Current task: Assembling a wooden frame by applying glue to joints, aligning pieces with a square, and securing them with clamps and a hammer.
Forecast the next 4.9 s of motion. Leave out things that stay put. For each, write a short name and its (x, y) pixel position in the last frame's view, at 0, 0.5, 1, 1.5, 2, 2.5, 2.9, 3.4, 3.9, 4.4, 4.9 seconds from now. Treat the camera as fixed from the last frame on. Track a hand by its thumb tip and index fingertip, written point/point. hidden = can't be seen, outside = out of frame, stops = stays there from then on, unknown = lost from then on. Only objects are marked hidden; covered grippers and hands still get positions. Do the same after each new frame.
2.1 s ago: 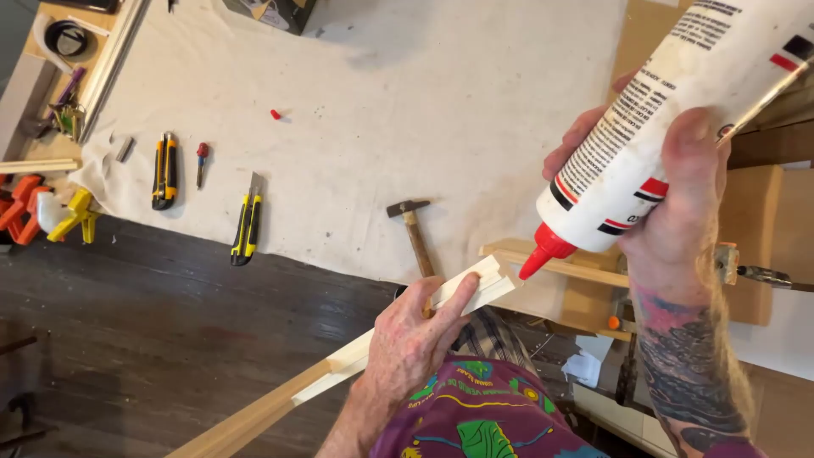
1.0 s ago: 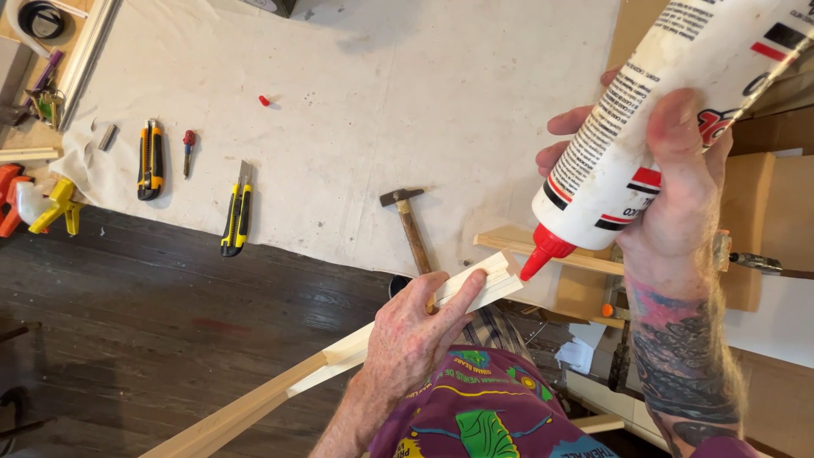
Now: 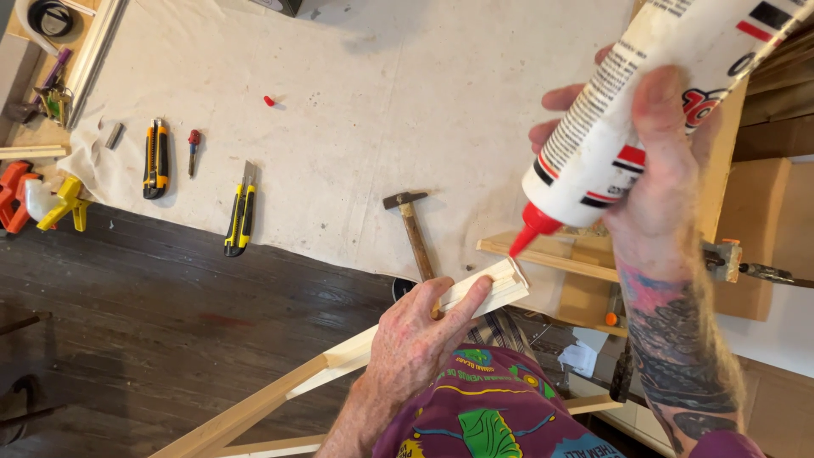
white glue bottle with red nozzle: (642, 102) (523, 93) (524, 81) stops
L-shaped wooden frame half: (324, 359) (324, 359) (321, 358) (337, 322) (350, 318) (347, 328) (344, 333) (339, 337) (346, 335) stops
L-shaped wooden frame half: (296, 389) (297, 397) (301, 402) (310, 357) (323, 350) (320, 359) (315, 366) (315, 372) (320, 370) stops
left hand: (465, 309)/(483, 283) (457, 288)/(461, 258) (432, 273)/(431, 237) (469, 273)/(473, 235) (485, 274)/(494, 234) (494, 281)/(502, 244) (493, 284)/(501, 247) (487, 275)/(498, 238) (485, 275)/(499, 240) (489, 274)/(502, 241) (493, 279)/(507, 244)
right hand: (655, 82)/(596, 63) (530, 116)/(516, 93) (488, 112)/(484, 123) (576, 232)/(512, 197) (668, 253)/(576, 237) (648, 237)/(554, 194) (657, 233)/(540, 182) (631, 307)/(550, 217) (691, 284)/(560, 223) (700, 337)/(562, 246) (706, 262)/(562, 204)

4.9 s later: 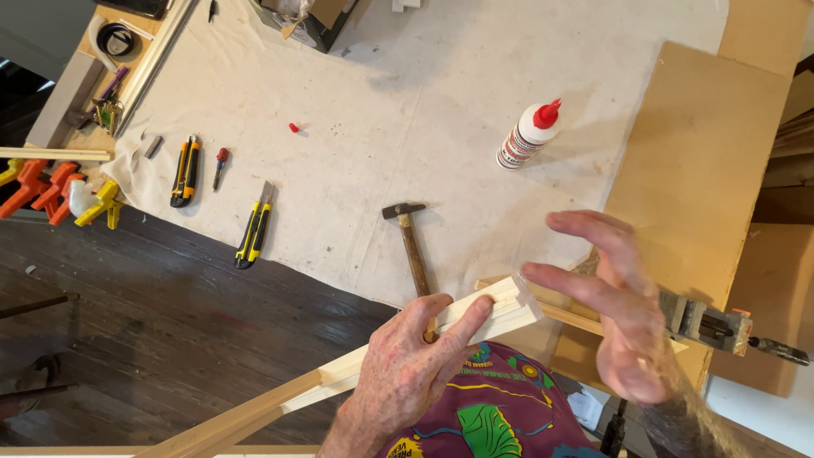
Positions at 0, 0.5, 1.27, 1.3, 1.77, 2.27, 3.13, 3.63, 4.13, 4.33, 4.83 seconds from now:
L-shaped wooden frame half: (319, 374) (324, 374) (340, 370) (338, 370) (339, 369) (352, 288) (271, 164) (275, 269) (277, 365) (298, 356) (264, 403)
L-shaped wooden frame half: (290, 406) (293, 403) (310, 396) (308, 396) (310, 393) (405, 307) (664, 291) (613, 275) (624, 277) stops
left hand: (467, 334)/(482, 303) (467, 338)/(482, 307) (474, 343)/(486, 301) (474, 344)/(487, 302) (477, 338)/(489, 297) (416, 119)/(375, 58) (238, 255)/(256, 250) unknown
right hand: (641, 365)/(530, 277) (648, 380)/(512, 264) (645, 389)/(542, 291) (633, 392)/(536, 296) (604, 381)/(542, 272) (404, 283)/(446, 216) (681, 236)/(753, 204) (631, 229)/(687, 202) (613, 270)/(635, 186) (545, 231)/(579, 171) (537, 165)/(461, 165)

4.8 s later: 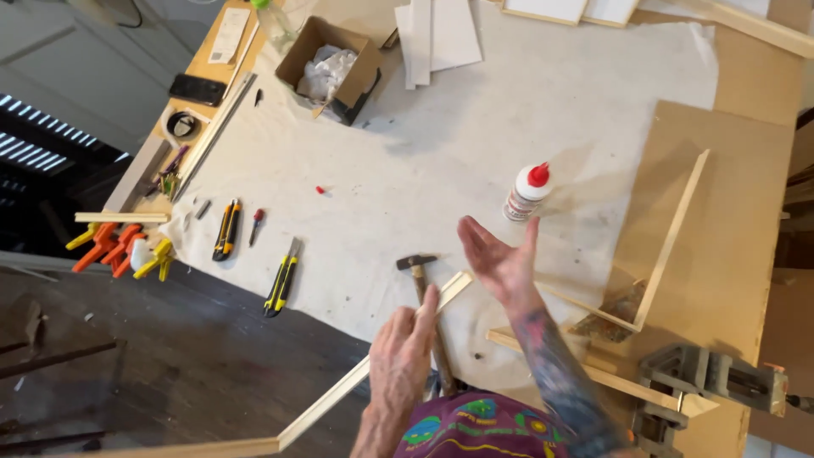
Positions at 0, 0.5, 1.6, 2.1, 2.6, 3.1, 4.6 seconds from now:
white glue bottle with red nozzle: (527, 193) (554, 175) (568, 204) (564, 213) (563, 194) (551, 164) (478, 197)
L-shaped wooden frame half: (282, 440) (270, 430) (250, 405) (246, 407) (251, 409) outside (234, 398)
left hand: (434, 326)/(432, 291) (420, 335)/(412, 307) (438, 359)/(433, 330) (437, 361)/(430, 332) (434, 365)/(428, 336) (394, 365)/(382, 337) (418, 387)/(417, 349)
right hand: (540, 217)/(469, 218) (567, 169)/(551, 151) (569, 198)/(543, 149) (547, 219)/(542, 155) (526, 215)/(537, 138) (541, 180)/(532, 175) (510, 371)/(480, 355)

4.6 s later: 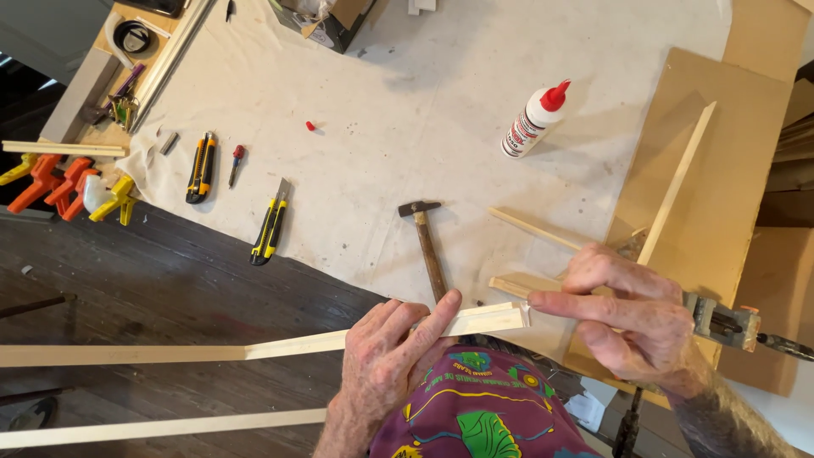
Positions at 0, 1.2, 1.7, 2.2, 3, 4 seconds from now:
L-shaped wooden frame half: (248, 352) (245, 361) (242, 360) (236, 360) (236, 366) (232, 372)
left hand: (453, 335)/(453, 296) (459, 346)/(456, 306) (456, 349)/(454, 306) (450, 352)/(449, 312) (450, 363)/(450, 320) (444, 377)/(448, 332)
right hand: (570, 316)/(534, 300) (575, 324)/(529, 309) (586, 343)/(531, 312) (596, 391)/(536, 341) (652, 433)/(542, 355) outside/(532, 342)

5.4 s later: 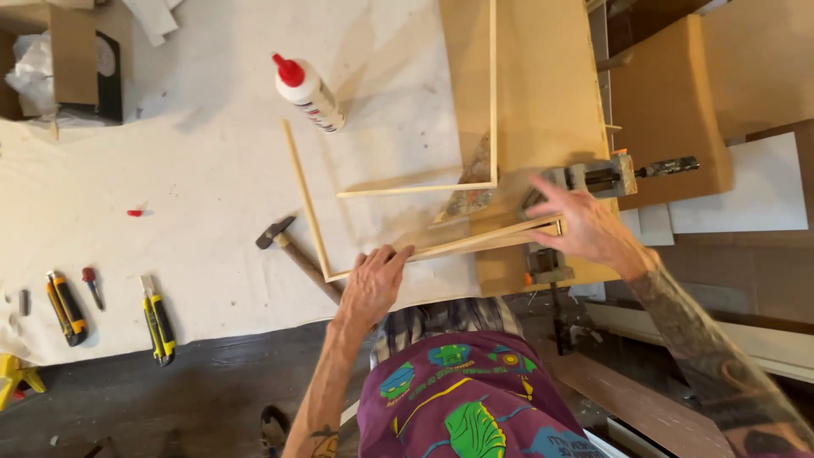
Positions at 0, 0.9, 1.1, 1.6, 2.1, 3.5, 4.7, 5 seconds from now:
white glue bottle with red nozzle: (309, 95) (309, 95) (309, 95) (309, 95) (310, 90) (374, 76) (291, 137) (272, 155)
L-shaped wooden frame half: (329, 277) (342, 252) (345, 258) (346, 262) (333, 253) stops
L-shaped wooden frame half: (493, 184) (598, 171) (626, 174) (629, 187) (660, 205) (206, 366) (211, 396) (207, 406)
left hand: (401, 267)/(416, 250) (421, 257)/(421, 237) (428, 262)/(424, 236) (426, 265)/(420, 247) (337, 98)/(299, 85) (348, 329)/(332, 314) (361, 302)/(330, 298) (360, 308)/(328, 308)
right hand: (533, 220)/(527, 171) (602, 122)/(652, 76) (645, 118)/(703, 72) (658, 126)/(712, 80) (694, 151)/(760, 103) (401, 82)/(349, 77) (271, 128)/(282, 15) (236, 160)/outside

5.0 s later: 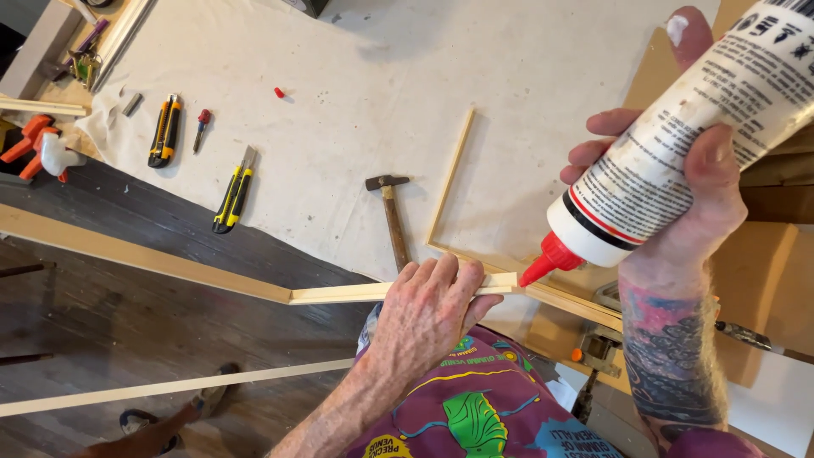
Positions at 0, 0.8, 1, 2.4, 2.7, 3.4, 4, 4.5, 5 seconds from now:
white glue bottle with red nozzle: (674, 146) (675, 137) (668, 129) (393, 17) stops
L-shaped wooden frame half: (291, 296) (289, 296) (289, 295) (184, 249) (223, 241) (295, 262) (296, 265) (283, 271) (276, 285)
left hand: (500, 296)/(468, 279) (497, 293)/(466, 276) (495, 289)/(463, 275) (367, 256)/(353, 236) (413, 260)/(385, 239) (505, 296)/(467, 267) (514, 306)/(471, 274) (510, 298)/(468, 269) (504, 286)/(467, 260)
right hand: (711, 139)/(691, 35) (697, 135)/(690, 24) (697, 128)/(690, 21) (364, 72)/(343, 47) (475, 236)/(445, 218) (563, 285)/(535, 276) (576, 283)/(548, 276) (570, 302)/(540, 293) (561, 302)/(537, 289)

